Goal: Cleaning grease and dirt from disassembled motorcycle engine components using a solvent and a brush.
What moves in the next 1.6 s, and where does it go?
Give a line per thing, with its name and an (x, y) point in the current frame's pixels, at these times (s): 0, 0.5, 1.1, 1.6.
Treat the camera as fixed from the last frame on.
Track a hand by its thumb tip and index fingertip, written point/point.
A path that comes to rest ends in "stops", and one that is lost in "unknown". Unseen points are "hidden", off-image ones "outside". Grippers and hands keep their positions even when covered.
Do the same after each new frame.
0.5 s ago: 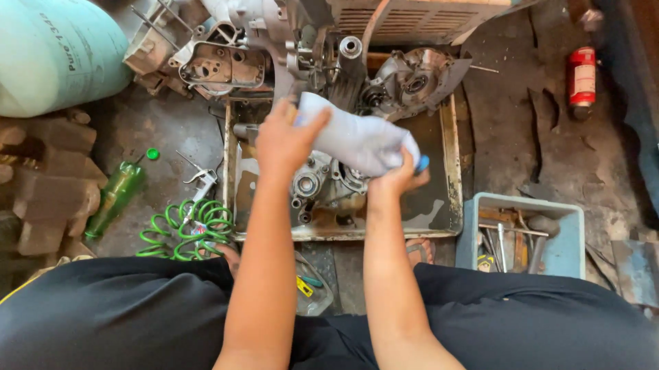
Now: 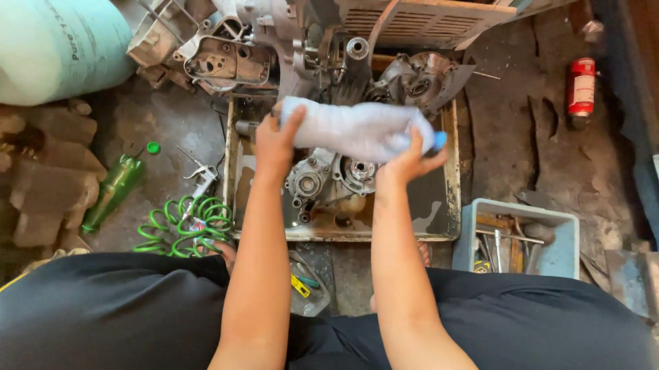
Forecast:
translucent plastic bottle with blue cap: (357, 131) (385, 141) (372, 209) (361, 196)
small wooden-handled brush: hidden hidden (398, 149) (371, 125)
left hand: (306, 110)/(292, 111) (306, 127)/(305, 141) (405, 162)/(391, 149) (376, 131)/(356, 133)
right hand: (413, 127)/(444, 141) (441, 101)/(504, 97) (362, 189)/(378, 138) (353, 172)/(367, 151)

